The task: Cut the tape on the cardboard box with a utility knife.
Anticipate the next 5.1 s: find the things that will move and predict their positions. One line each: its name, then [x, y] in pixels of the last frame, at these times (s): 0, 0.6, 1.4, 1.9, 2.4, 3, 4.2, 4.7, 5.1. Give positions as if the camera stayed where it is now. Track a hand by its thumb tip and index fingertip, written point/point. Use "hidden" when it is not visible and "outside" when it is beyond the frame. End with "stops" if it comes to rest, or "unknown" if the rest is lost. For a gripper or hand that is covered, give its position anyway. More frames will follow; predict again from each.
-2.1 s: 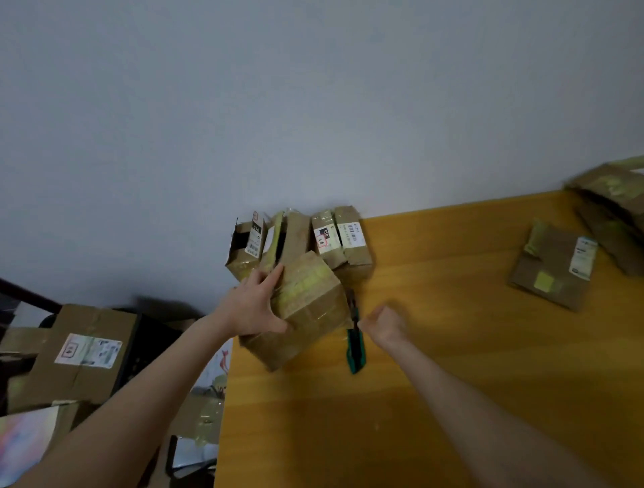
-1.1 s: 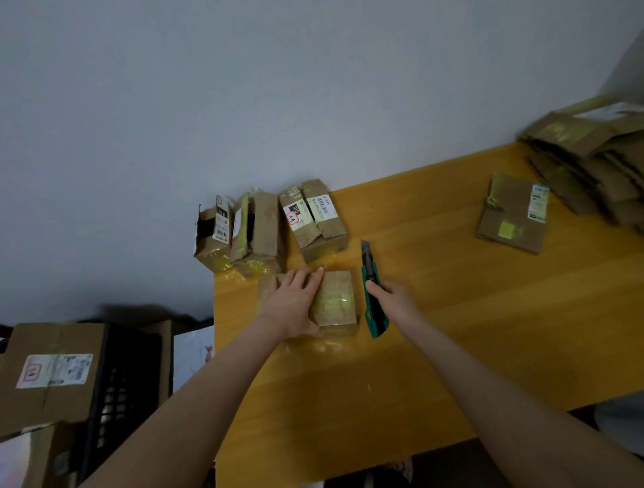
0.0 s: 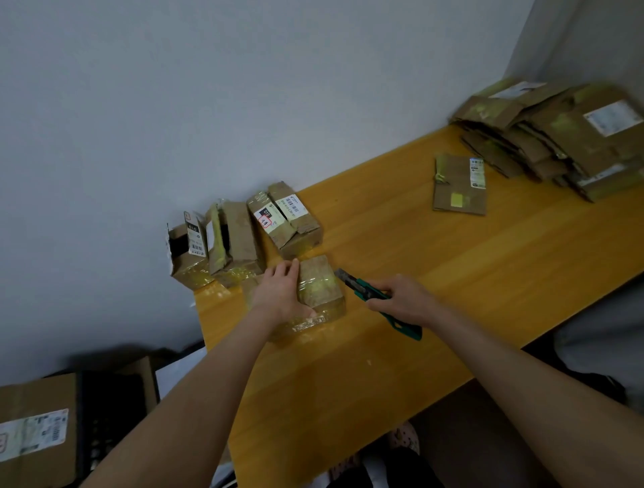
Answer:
taped brown cardboard box with shipping label: [297, 296] [294, 301] [300, 304] [304, 311] [304, 310] [305, 310] [302, 311] [303, 310] [297, 309]
green utility knife: [378, 303] [371, 288] [317, 266] [309, 290] [290, 290] [296, 297] [316, 310] [354, 316] [340, 315]
left hand: [317, 313]/[295, 254] [326, 294]/[276, 255] [285, 293]/[261, 272] [285, 300]/[258, 275] [282, 299]/[260, 280] [282, 299]/[260, 280] [282, 300]/[260, 281] [281, 301]/[258, 284] [277, 289]/[254, 278]
right hand: [364, 299]/[357, 281] [361, 276]/[360, 293] [305, 259]/[315, 274] [300, 285]/[295, 266] [296, 285]/[297, 290] [292, 287]/[293, 287] [306, 301]/[307, 294] [338, 318]/[349, 314] [333, 305]/[336, 317]

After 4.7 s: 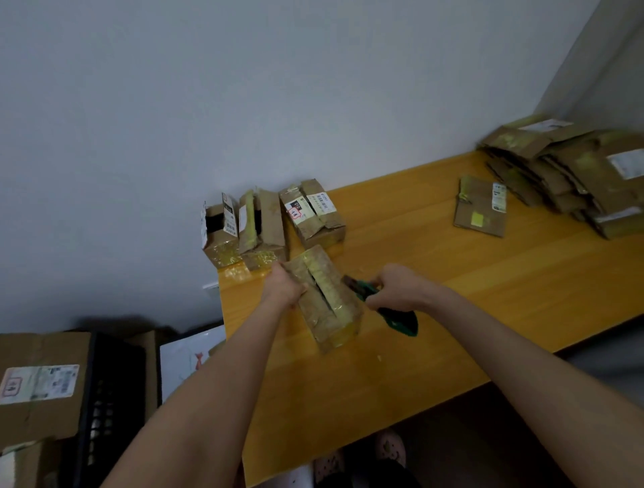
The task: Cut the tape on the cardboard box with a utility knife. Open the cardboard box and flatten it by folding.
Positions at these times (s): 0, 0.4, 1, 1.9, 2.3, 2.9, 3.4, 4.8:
taped brown cardboard box with shipping label: [324, 298] [321, 294] [301, 276] [303, 269] [303, 271] [302, 271] [322, 284] [323, 298]
green utility knife: [380, 304] [365, 304] [341, 233] [434, 220] [441, 229] [452, 250] [406, 258] [422, 286]
left hand: [306, 286]/[285, 268] [305, 274]/[283, 261] [290, 285]/[253, 267] [317, 290]/[312, 235] [317, 289]/[314, 236] [316, 290]/[313, 236] [344, 285]/[304, 243] [310, 281]/[302, 283]
right hand: [365, 304]/[373, 303] [358, 293]/[358, 306] [335, 243]/[338, 253] [366, 273]/[360, 253] [371, 283]/[362, 259] [379, 298]/[367, 276] [379, 294]/[388, 265] [346, 285]/[352, 308]

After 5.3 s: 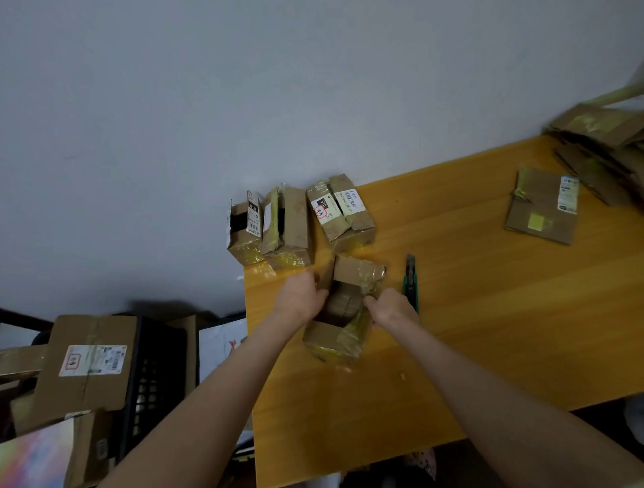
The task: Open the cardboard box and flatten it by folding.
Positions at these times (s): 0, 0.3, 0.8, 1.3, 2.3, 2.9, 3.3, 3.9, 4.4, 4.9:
taped brown cardboard box with shipping label: [344, 308] [355, 289] [356, 250] [365, 241] [376, 225] [341, 236] [368, 260] [359, 243] stops
left hand: [325, 287]/[316, 281] [335, 270]/[337, 284] [307, 221]/[316, 237] [346, 186]/[353, 206] [306, 226]/[316, 229] [314, 245]/[303, 212] [318, 223]/[321, 221] [317, 223]/[316, 220] [313, 206]/[315, 225] [326, 262]/[306, 233]
right hand: [368, 295]/[374, 320] [356, 275]/[404, 261] [404, 230]/[403, 232] [402, 203]/[420, 182] [450, 220]/[446, 219] [431, 257]/[422, 229] [406, 257]/[408, 228] [421, 217]/[406, 218] [405, 228]/[406, 232] [417, 217]/[415, 220]

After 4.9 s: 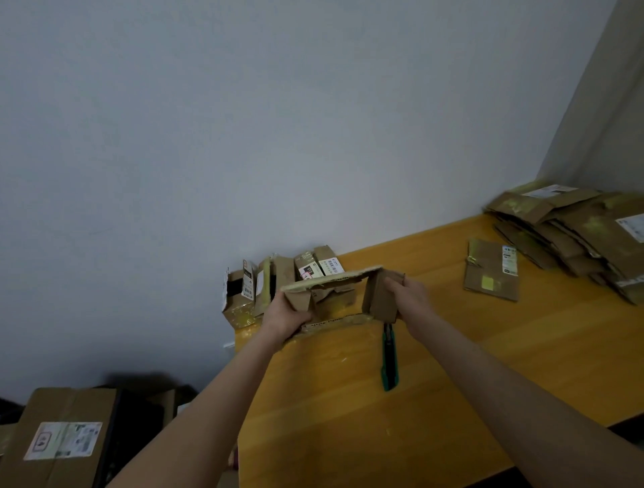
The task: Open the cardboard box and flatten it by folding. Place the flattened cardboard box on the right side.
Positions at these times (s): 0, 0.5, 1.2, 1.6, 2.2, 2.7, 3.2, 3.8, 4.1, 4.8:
taped brown cardboard box with shipping label: [340, 300] [345, 287] [312, 344] [319, 384] [320, 396] [320, 396] [319, 390] [333, 342] [428, 314] [527, 262]
left hand: [314, 318]/[296, 293] [293, 298]/[303, 297] [276, 353]/[270, 346] [283, 385]/[264, 385] [311, 379]/[304, 358] [312, 378]/[304, 359] [282, 381]/[259, 359] [273, 309]/[277, 319] [398, 294]/[386, 295] [536, 246]/[483, 251]
right hand: [385, 278]/[384, 280] [410, 273]/[400, 273] [369, 341]/[380, 328] [358, 354]/[350, 351] [316, 373]/[319, 350] [316, 371]/[321, 354] [347, 369]/[343, 339] [364, 344]/[390, 324] [476, 313]/[506, 294] [578, 248]/[600, 234]

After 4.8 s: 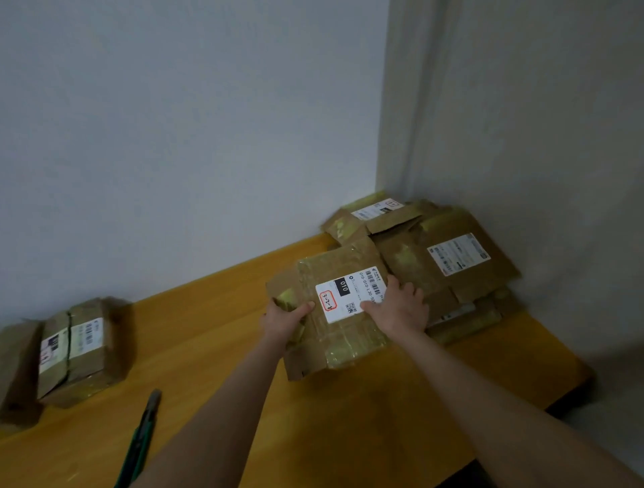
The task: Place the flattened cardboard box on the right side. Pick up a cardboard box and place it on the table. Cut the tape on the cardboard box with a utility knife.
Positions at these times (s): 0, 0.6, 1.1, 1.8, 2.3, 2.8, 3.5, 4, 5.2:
taped brown cardboard box with shipping label: [332, 305] [341, 290] stops
green utility knife: [139, 443] [139, 443] [139, 443] [139, 443] [139, 443] [139, 443] [139, 443] [139, 443] outside
small cardboard box with split white label: [80, 351] [80, 351] [80, 351] [80, 351] [104, 381] [91, 429] [30, 464] [28, 472] outside
left hand: [317, 298]/[278, 298] [314, 301]/[295, 287] [246, 404]/[215, 382] [45, 411]/[29, 393] [54, 411]/[43, 397] outside/[17, 442] outside outside outside
right hand: [361, 299]/[392, 275] [373, 274]/[370, 255] [302, 365]/[290, 355] [77, 395]/[108, 373] [83, 404]/[93, 411] outside [25, 434]/[75, 418] [35, 455]/[75, 442] outside

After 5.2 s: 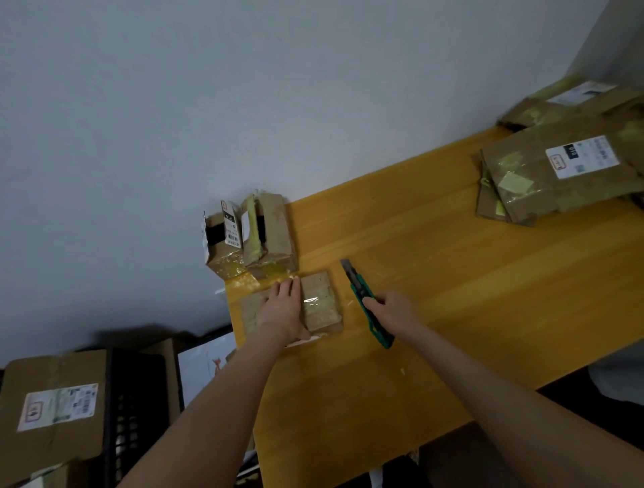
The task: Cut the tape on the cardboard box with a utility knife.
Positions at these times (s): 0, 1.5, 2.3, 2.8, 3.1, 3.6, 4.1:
green utility knife: [367, 304] [375, 324] [354, 281] [361, 264] [359, 292] [355, 302] [368, 336]
small cardboard box with split white label: [291, 310] [291, 312] [321, 310] [318, 287] [321, 288] stops
left hand: [310, 335]/[295, 271] [310, 336]/[295, 274] [303, 288]/[293, 292] [307, 272]/[290, 268] [316, 267]/[295, 268] stops
right hand: [364, 297]/[365, 310] [367, 323]/[371, 321] [350, 275]/[348, 279] [353, 263]/[358, 273] [348, 283]/[354, 251] [344, 286]/[351, 279] [349, 325]/[364, 323]

